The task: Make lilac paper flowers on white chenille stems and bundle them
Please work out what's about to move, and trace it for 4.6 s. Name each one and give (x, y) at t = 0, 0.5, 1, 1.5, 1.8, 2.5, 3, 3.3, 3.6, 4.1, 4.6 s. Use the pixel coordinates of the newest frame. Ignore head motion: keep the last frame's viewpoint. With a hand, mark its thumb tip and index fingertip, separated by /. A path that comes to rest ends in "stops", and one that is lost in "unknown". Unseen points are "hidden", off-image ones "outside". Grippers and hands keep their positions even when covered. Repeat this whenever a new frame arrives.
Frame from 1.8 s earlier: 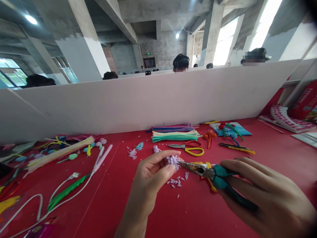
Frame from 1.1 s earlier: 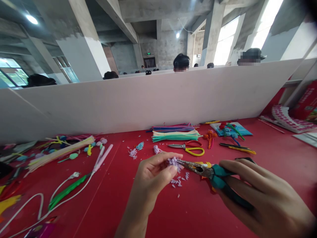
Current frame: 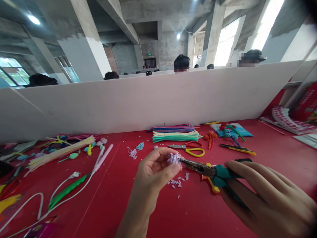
lilac flower on white chenille stem: (174, 159) (172, 156) (179, 161) (179, 162) (178, 162) (179, 165) (179, 162) (179, 162) stops
left hand: (180, 162)/(177, 156) (176, 158)/(171, 151) (178, 163)/(179, 153) (179, 164)/(180, 156) (179, 164)/(179, 156) (176, 162)/(178, 158) (178, 164)/(180, 154) (179, 165)/(180, 155) (179, 166)/(181, 156) (180, 166)/(180, 159) (179, 163)/(179, 161)
right hand: (228, 185)/(224, 181) (230, 187)/(224, 184) (233, 190)/(226, 188) (230, 188)/(223, 187) (231, 190)/(223, 187) (233, 186)/(228, 184) (230, 189)/(224, 187) (230, 190)/(223, 186) (231, 189)/(221, 187) (227, 188)/(220, 188) (226, 185)/(220, 180)

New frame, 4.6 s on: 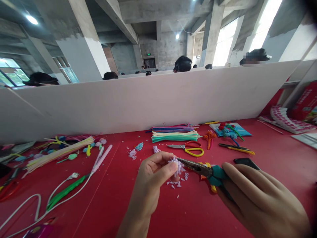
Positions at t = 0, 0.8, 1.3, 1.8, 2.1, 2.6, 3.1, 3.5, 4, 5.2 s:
lilac flower on white chenille stem: (177, 165) (172, 156) (176, 161) (176, 162) (176, 163) (177, 164) (177, 160) (176, 162) (176, 164) (174, 160)
left hand: (177, 163)/(177, 161) (175, 156)/(169, 154) (177, 160)/(173, 156) (177, 163)/(174, 158) (176, 163)/(173, 159) (176, 160)/(173, 159) (179, 161)/(176, 155) (179, 164)/(177, 158) (178, 162)/(177, 160) (178, 163)/(176, 155)
right hand: (224, 184)/(218, 180) (228, 186)/(223, 182) (228, 188)/(222, 187) (225, 188)/(219, 188) (225, 185)/(220, 184) (227, 185)/(223, 180) (229, 188)/(224, 186) (227, 187)/(219, 185) (227, 189)/(219, 183) (229, 189)/(223, 188)

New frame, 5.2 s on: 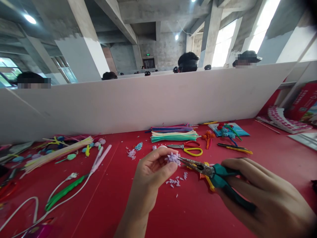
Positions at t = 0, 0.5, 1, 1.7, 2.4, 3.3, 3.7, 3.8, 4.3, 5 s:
lilac flower on white chenille stem: (173, 159) (176, 161) (175, 163) (177, 164) (174, 161) (174, 163) (175, 165) (176, 165) (171, 158) (170, 154)
left hand: (177, 162)/(175, 154) (176, 164)/(180, 156) (176, 165)/(180, 157) (177, 163)/(179, 161) (175, 160)/(178, 154) (174, 165)/(179, 158) (175, 162)/(179, 159) (175, 161)/(178, 159) (180, 161)/(172, 154) (175, 157)/(169, 150)

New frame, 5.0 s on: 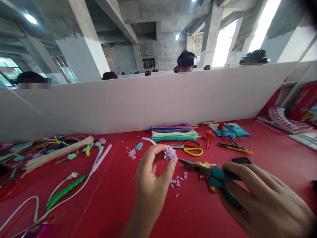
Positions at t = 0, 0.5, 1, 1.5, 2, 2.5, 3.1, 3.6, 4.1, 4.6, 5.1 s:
lilac flower on white chenille stem: (170, 153) (174, 159) (176, 160) (175, 158) (173, 157) (175, 160) (176, 161) (175, 159) (175, 158) (175, 159) (178, 160)
teal-handled needle-nose pliers: (211, 174) (215, 174) (215, 172) (218, 170) (217, 170) (213, 173) stops
left hand: (176, 156)/(169, 150) (177, 161)/(178, 152) (173, 160)/(179, 151) (173, 158)/(174, 152) (173, 157)/(172, 151) (176, 162)/(177, 154) (179, 163)/(179, 156) (178, 162)/(176, 154) (177, 161)/(176, 152) (178, 162)/(177, 153) (182, 162)/(178, 155)
right hand: (226, 187)/(220, 184) (228, 188)/(222, 186) (228, 187)/(220, 185) (229, 187)/(222, 185) (228, 187)/(223, 185) (225, 191)/(224, 193) (225, 187)/(217, 185) (228, 188)/(223, 183) (224, 192)/(222, 191) (221, 192)/(216, 190) (226, 189)/(218, 180)

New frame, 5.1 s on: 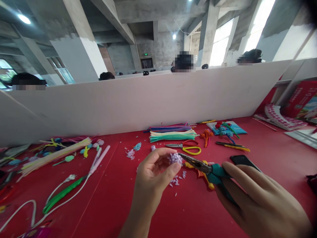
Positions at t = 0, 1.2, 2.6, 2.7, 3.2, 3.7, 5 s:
right hand: (222, 186)/(215, 178) (220, 185)/(213, 184) (219, 189)/(215, 192) (218, 189)/(214, 190) (224, 183)/(216, 179) (220, 190)/(216, 189) (221, 186)/(213, 179)

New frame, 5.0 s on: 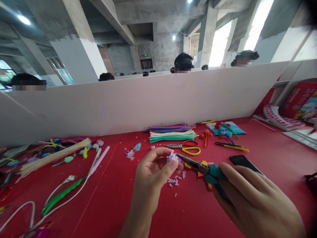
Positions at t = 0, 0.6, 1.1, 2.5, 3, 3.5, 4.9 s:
right hand: (219, 185)/(213, 179) (215, 190)/(218, 199) (214, 190)/(212, 196) (216, 188)/(211, 187) (219, 186)/(210, 179) (216, 187)/(210, 186) (214, 191)/(210, 193)

